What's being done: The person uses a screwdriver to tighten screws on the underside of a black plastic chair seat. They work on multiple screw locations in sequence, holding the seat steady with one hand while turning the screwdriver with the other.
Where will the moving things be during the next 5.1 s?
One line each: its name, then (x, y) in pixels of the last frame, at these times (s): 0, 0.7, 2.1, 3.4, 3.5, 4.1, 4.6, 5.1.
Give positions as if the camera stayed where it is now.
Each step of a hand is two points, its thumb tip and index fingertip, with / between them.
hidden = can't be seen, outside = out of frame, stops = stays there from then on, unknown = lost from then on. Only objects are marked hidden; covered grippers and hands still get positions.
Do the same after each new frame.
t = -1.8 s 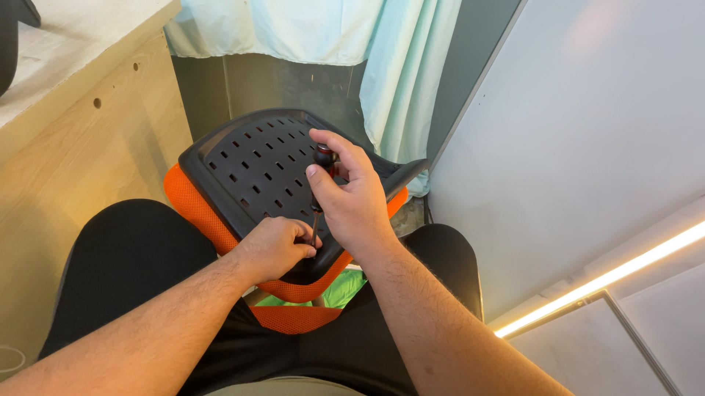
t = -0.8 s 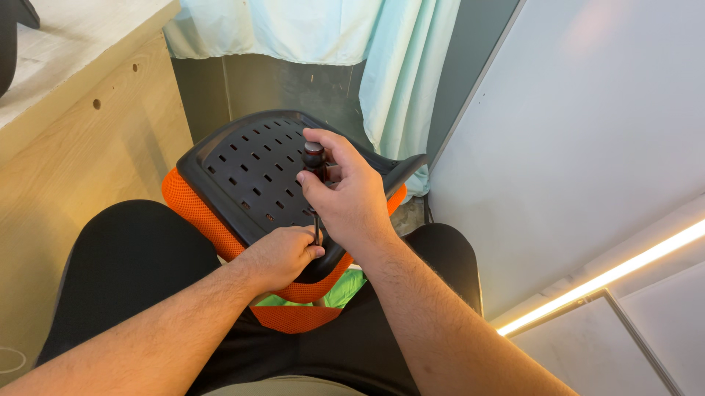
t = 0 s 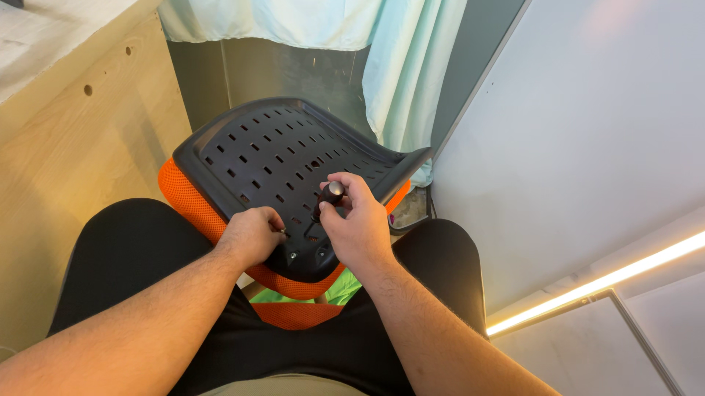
red and black screwdriver: (325, 202) (325, 207) (323, 208) (355, 185) (355, 186) (308, 185) (367, 188) (359, 195)
black perforated plastic chair seat: (284, 171) (284, 171) (284, 171) (285, 156) (287, 155) (313, 152) (295, 147) (303, 153)
orange cushioned swivel chair: (283, 202) (283, 202) (283, 202) (287, 192) (290, 191) (305, 188) (289, 184) (294, 188)
small metal screw: (285, 233) hidden (283, 205) (247, 137) stops
left hand: (283, 240)/(281, 231) (293, 247)/(290, 239) (292, 210)/(294, 203) (301, 219)/(317, 201) (296, 219)/(315, 202) (265, 199)/(278, 187) (313, 225)/(323, 189) (304, 211)/(307, 193)
right hand: (324, 204)/(329, 180) (327, 202)/(336, 181) (329, 200)/(339, 183) (352, 196)/(365, 182) (349, 194)/(364, 179) (307, 200)/(314, 178) (363, 195)/(373, 178) (355, 203)/(363, 187)

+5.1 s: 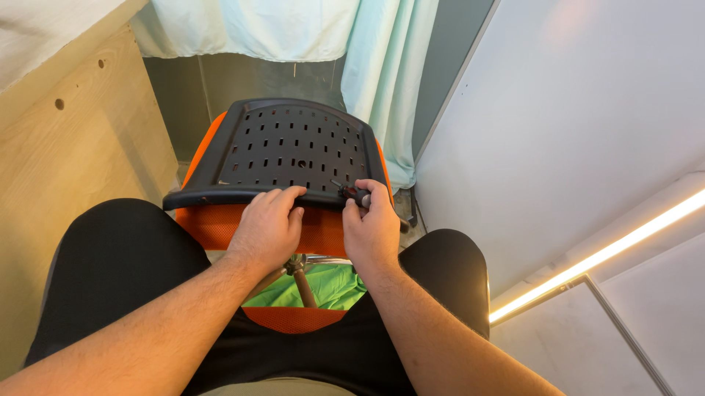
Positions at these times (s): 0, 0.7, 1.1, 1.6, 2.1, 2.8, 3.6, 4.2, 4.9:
red and black screwdriver: (352, 194) (290, 186) (270, 184) (339, 203) (347, 217) (343, 215) (320, 204) (309, 203) (301, 198)
black perforated plastic chair seat: (295, 155) (308, 162) (317, 168) (321, 169) (313, 169) (314, 172) (308, 168) stops
orange cushioned swivel chair: (289, 189) (301, 193) (311, 197) (314, 199) (304, 200) stops
left hand: (300, 212)/(301, 194) (238, 207)/(249, 188) (237, 198)/(245, 191) (306, 216)/(304, 213) (317, 223)/(309, 224) (285, 247)/(289, 243) (314, 222)/(311, 210) (319, 222)/(305, 214) (313, 225)/(302, 216)
right hand: (348, 201)/(356, 185) (284, 194)/(291, 174) (260, 188)/(264, 162) (338, 200)/(352, 185) (347, 212)/(355, 203) (349, 203)/(354, 195) (339, 205)/(328, 184) (341, 244)/(340, 223) (338, 245)/(339, 235)

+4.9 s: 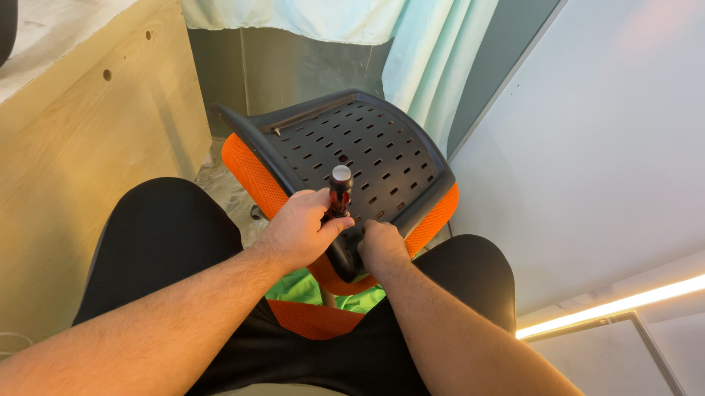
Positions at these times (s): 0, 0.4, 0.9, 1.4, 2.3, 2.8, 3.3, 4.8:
red and black screwdriver: (339, 196) (320, 186) (309, 180) (306, 178) (305, 179) (304, 175) (304, 175) (388, 200)
small metal screw: hidden (339, 225) (345, 232) (344, 245) (338, 251) (337, 253) (332, 247) hidden
left hand: (350, 225)/(338, 214) (333, 204)/(324, 193) (328, 199)/(321, 188) (326, 200)/(315, 187) (324, 200)/(311, 196) (324, 197)/(313, 189) (325, 197)/(313, 189) (333, 253)/(327, 250)
right hand: (366, 245)/(367, 235) (340, 229)/(341, 224) (336, 236)/(332, 225) (342, 251)/(340, 244) (344, 255)/(338, 246) (341, 256)/(340, 255) (333, 245)/(336, 245) (391, 194)/(402, 180)

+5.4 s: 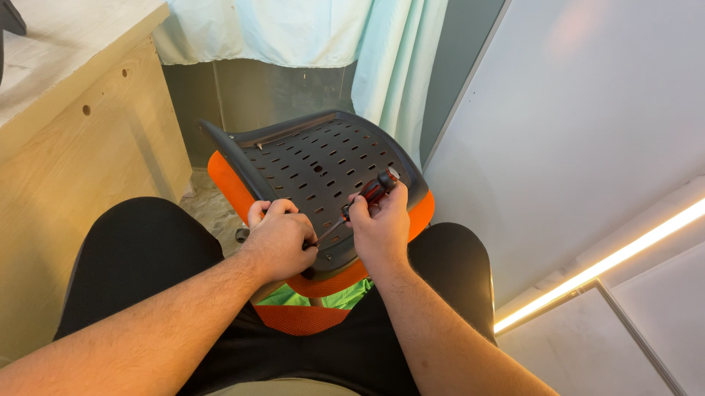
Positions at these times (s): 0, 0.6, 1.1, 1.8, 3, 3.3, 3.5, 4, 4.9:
red and black screwdriver: (359, 201) (354, 202) (353, 197) (352, 201) (335, 200) (336, 201) (337, 198) stops
left hand: (309, 253)/(310, 252) (311, 250)/(314, 249) (312, 250)/(318, 244) (295, 233)/(320, 238) (333, 219)/(336, 208) (327, 221)/(329, 211) (328, 215)/(335, 208) (332, 219)/(335, 204) (327, 208)/(339, 209)
right hand: (359, 198)/(374, 182) (346, 192)/(367, 183) (344, 190)/(369, 157) (354, 192)/(371, 154) (341, 177)/(343, 150) (352, 160)/(346, 145) (358, 171)/(349, 144) (345, 160)/(343, 149) (363, 162)/(341, 159)

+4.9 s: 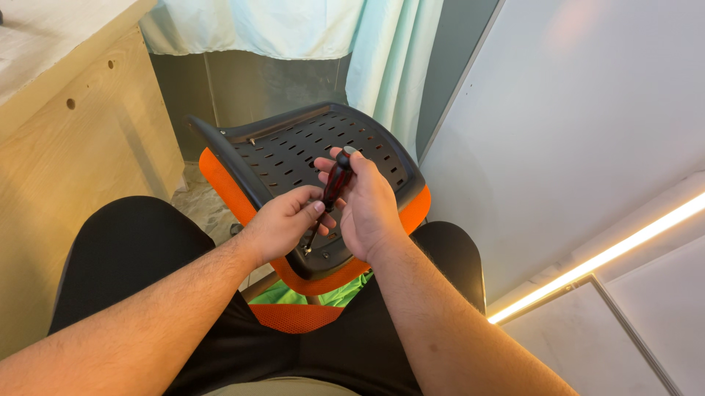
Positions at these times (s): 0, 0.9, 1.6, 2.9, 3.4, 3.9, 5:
left hand: (321, 204)/(333, 205) (309, 259)/(298, 256) (307, 253)/(301, 256) (326, 210)/(330, 200) (326, 211)/(332, 198) (321, 207)/(334, 201) (328, 210)/(338, 197)
right hand: (358, 157)/(336, 154) (327, 177)/(334, 165) (330, 170)/(327, 128) (335, 159)/(339, 150) (345, 159)/(340, 156) (348, 174)/(332, 169) (354, 171)/(334, 169)

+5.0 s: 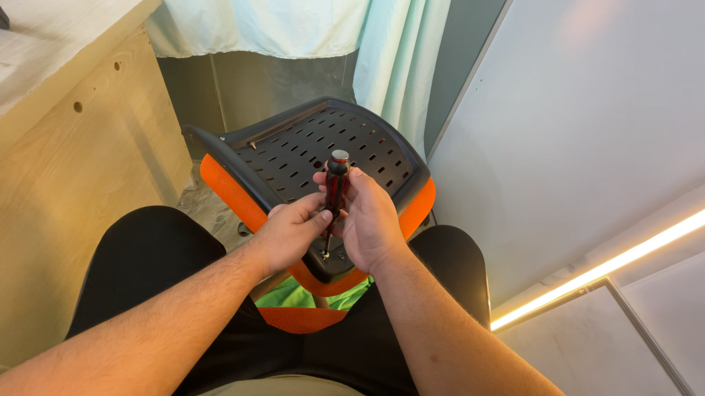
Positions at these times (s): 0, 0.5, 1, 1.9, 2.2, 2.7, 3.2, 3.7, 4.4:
left hand: (330, 214)/(341, 201) (327, 218)/(328, 210) (328, 218)/(331, 206) (327, 220)/(333, 209) (327, 221)/(334, 209) (330, 219)/(338, 207) (325, 216)/(335, 200) (325, 210)/(341, 208) (326, 209)/(335, 209)
right hand: (356, 176)/(336, 174) (337, 175)/(332, 164) (340, 173)/(336, 169) (343, 170)/(340, 167) (343, 171)/(339, 169) (343, 168)/(341, 167) (351, 168)/(337, 168) (361, 171)/(342, 161) (335, 177)/(322, 148)

